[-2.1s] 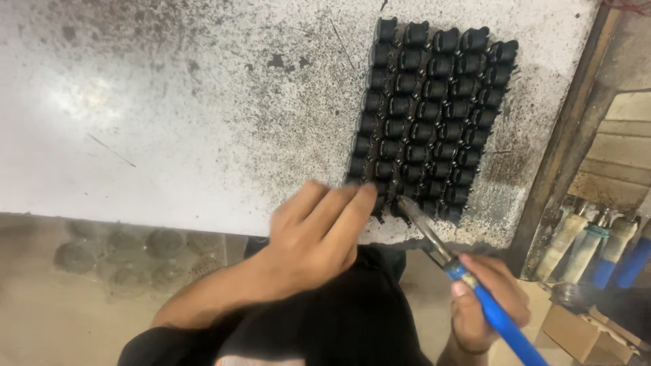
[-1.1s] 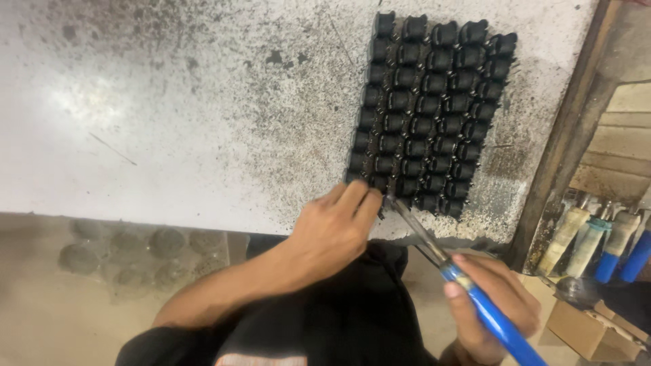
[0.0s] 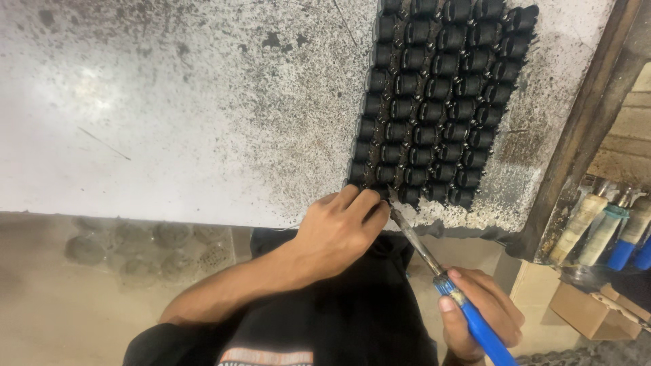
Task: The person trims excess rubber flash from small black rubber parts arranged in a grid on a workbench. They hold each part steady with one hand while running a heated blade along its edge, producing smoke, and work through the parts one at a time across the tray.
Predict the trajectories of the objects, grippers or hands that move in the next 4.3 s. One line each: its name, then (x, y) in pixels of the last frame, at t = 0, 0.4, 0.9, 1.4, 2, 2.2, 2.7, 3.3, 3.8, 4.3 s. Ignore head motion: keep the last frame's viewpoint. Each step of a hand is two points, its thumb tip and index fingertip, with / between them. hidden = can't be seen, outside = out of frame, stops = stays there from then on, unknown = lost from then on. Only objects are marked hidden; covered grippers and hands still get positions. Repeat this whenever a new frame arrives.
blue-handled soldering iron: (453, 293) (457, 292) (476, 290) (432, 292) (447, 288) (447, 283) (436, 272) (460, 257) (447, 249) (432, 252)
short piece of solder wire: hidden hidden (328, 214) (330, 204) hidden hidden hidden (343, 181) hidden hidden
left hand: (369, 229)/(380, 208) (372, 228)/(383, 205) (327, 223)/(344, 216) (334, 219)/(349, 200) (317, 224)/(337, 203) (312, 204)/(337, 173) (345, 205)/(357, 182) (308, 189)/(319, 164) (355, 185)/(362, 163) (353, 184)/(367, 164)
right hand: (444, 292)/(459, 267) (447, 287)/(462, 263) (466, 295)/(473, 266) (425, 292)/(436, 268) (440, 287)/(451, 262) (440, 285)/(454, 256) (429, 276)/(443, 250) (452, 264)/(467, 234) (437, 251)/(451, 225) (420, 246)/(433, 223)

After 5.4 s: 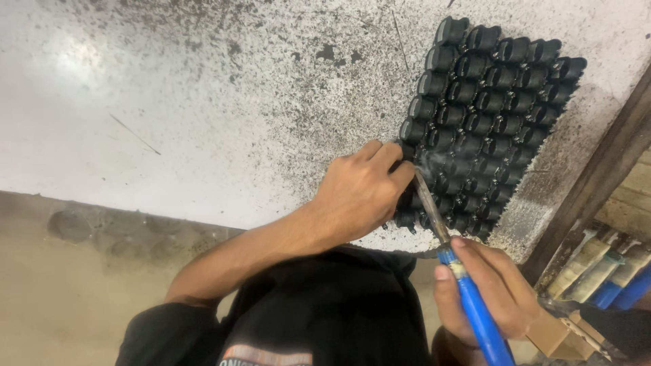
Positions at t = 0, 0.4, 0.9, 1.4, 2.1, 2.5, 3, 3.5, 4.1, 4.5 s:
blue-handled soldering iron: (456, 267) (501, 258) (493, 245) (486, 241) (513, 228) (505, 216) (522, 217) (529, 197) (528, 187) (556, 173)
left hand: (390, 189)/(401, 172) (390, 195)/(419, 174) (394, 159)/(405, 152) (400, 161)/(408, 150) (410, 123)/(425, 108) (412, 136)/(420, 128) (398, 150)/(420, 125) (414, 106)/(428, 96) (424, 107)/(441, 94) (459, 40)/(493, 14)
right hand: (442, 261)/(460, 241) (495, 260)/(507, 232) (486, 245)/(500, 220) (470, 234)/(488, 216) (505, 232)/(520, 202) (493, 217)/(508, 191) (509, 215)/(527, 189) (522, 199)/(536, 174) (509, 189)/(529, 163) (550, 180)/(556, 150)

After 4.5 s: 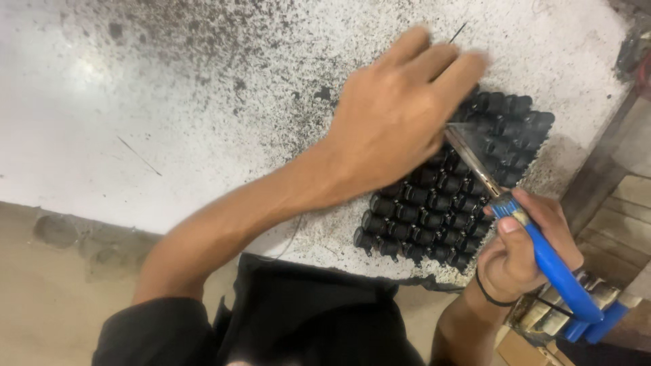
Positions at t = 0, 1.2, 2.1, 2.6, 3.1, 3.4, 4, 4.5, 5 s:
blue-handled soldering iron: (519, 218) (533, 207) (535, 182) (533, 179) (528, 175) (552, 224) outside outside (627, 318)
short piece of solder wire: hidden hidden hidden hidden hidden (462, 33) (425, 329) (407, 289) (408, 288)
left hand: (434, 100)/(462, 83) (448, 129)/(474, 127) (422, 98)/(434, 87) (431, 107)/(440, 98) (422, 86)/(428, 72) (419, 78)/(443, 55) (411, 318)/(429, 325) (396, 282)/(406, 284) (401, 281)/(408, 279)
right hand: (513, 223)/(520, 196) (528, 209)/(531, 183) (523, 186)/(530, 164) (516, 182)/(528, 160) (512, 182)/(526, 161) (539, 232)/(561, 210) outside outside (606, 315)/(603, 303)

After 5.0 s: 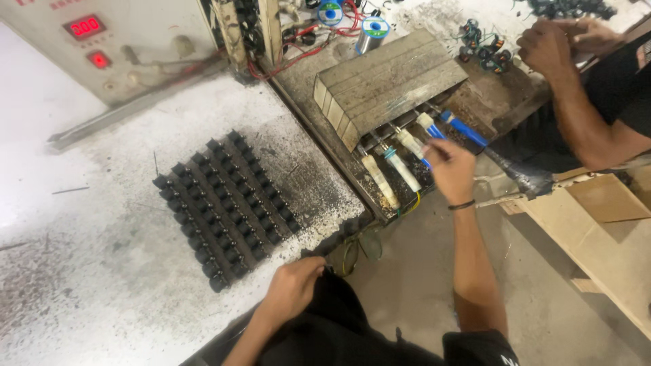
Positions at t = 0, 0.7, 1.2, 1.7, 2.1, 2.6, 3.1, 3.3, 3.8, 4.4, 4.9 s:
cream-handled soldering iron: (376, 176) (392, 186) (281, 219) (305, 251) (297, 285) (286, 289) (281, 285) (280, 285) (285, 289) (296, 272) (287, 273)
short piece of solder wire: (329, 269) (326, 267) (295, 272) (261, 276) (233, 280) hidden hidden hidden hidden (218, 263) hidden
left hand: (321, 270)/(323, 263) (321, 267)/(324, 261) (306, 231)/(311, 226) (224, 302)/(227, 285) (229, 296)/(224, 282) (234, 298)/(229, 281) (230, 306)/(230, 281) (227, 301)/(229, 280) (230, 297)/(229, 281) (211, 289)/(205, 267) (234, 276)/(227, 265)
right hand: (420, 139)/(420, 135) (394, 197)/(405, 191) (322, 257)/(325, 258) (342, 250)/(317, 241) (324, 290)/(315, 274) (314, 293)/(306, 276) (312, 291)/(307, 273) (310, 291)/(304, 273) (312, 292)/(307, 275) (326, 273)/(327, 256) (319, 278)/(322, 263)

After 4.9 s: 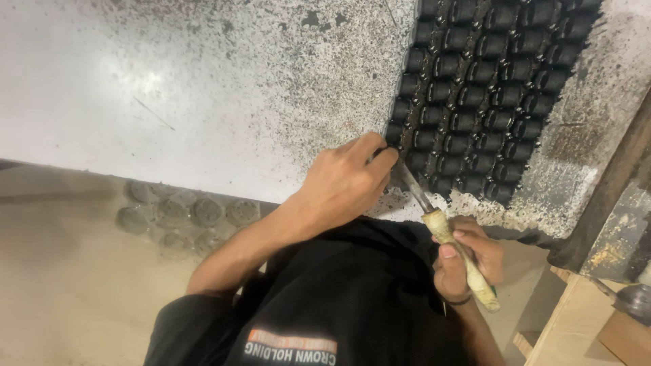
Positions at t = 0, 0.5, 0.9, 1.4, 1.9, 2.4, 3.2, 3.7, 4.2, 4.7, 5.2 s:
cream-handled soldering iron: (440, 227) (443, 228) (440, 230) (446, 230) (454, 227) (460, 212) (456, 207) (454, 210) (463, 209) (483, 211) (467, 188)
short piece of solder wire: hidden hidden hidden hidden hidden (401, 179) hidden hidden hidden hidden (413, 111)
left hand: (384, 171)/(391, 156) (370, 173)/(388, 153) (376, 174)/(389, 155) (370, 170)/(388, 154) (388, 160)/(389, 151) (371, 173)/(378, 158) (384, 147)/(397, 133) (379, 149)/(395, 132) (386, 144)/(398, 130) (389, 144)/(396, 129) (384, 124)/(409, 100)
right hand: (449, 246)/(464, 235) (456, 245)/(470, 233) (449, 253)/(463, 239) (454, 249)/(468, 235) (463, 247)/(478, 233) (473, 226)/(488, 214) (469, 223)/(480, 211) (464, 228)/(478, 215) (474, 228)/(487, 217) (500, 233)/(512, 212) (478, 208)/(493, 197)

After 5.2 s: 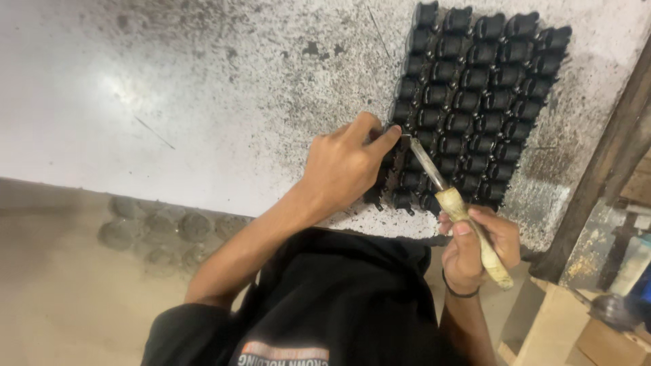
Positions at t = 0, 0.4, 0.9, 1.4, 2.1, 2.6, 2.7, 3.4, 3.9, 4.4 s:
cream-handled soldering iron: (454, 205) (460, 201) (461, 199) (455, 200) (509, 195) (465, 179) (464, 179) (463, 179) (466, 177) (506, 170)
short piece of solder wire: (405, 135) hidden hidden hidden hidden hidden hidden hidden hidden (421, 132)
left hand: (378, 147)/(401, 126) (388, 147)/(402, 130) (389, 153)/(392, 145) (381, 143)/(396, 132) (380, 166)/(389, 146) (381, 129)/(401, 107) (386, 127)/(398, 114) (397, 127)/(397, 122) (390, 122)/(400, 114) (394, 130)/(404, 126)
right hand: (464, 225)/(478, 214) (475, 216)/(481, 206) (477, 212)/(480, 203) (469, 217)/(478, 205) (524, 212)/(532, 201) (479, 195)/(491, 185) (478, 195)/(489, 185) (478, 194)/(489, 183) (483, 194)/(494, 182) (524, 185)/(536, 173)

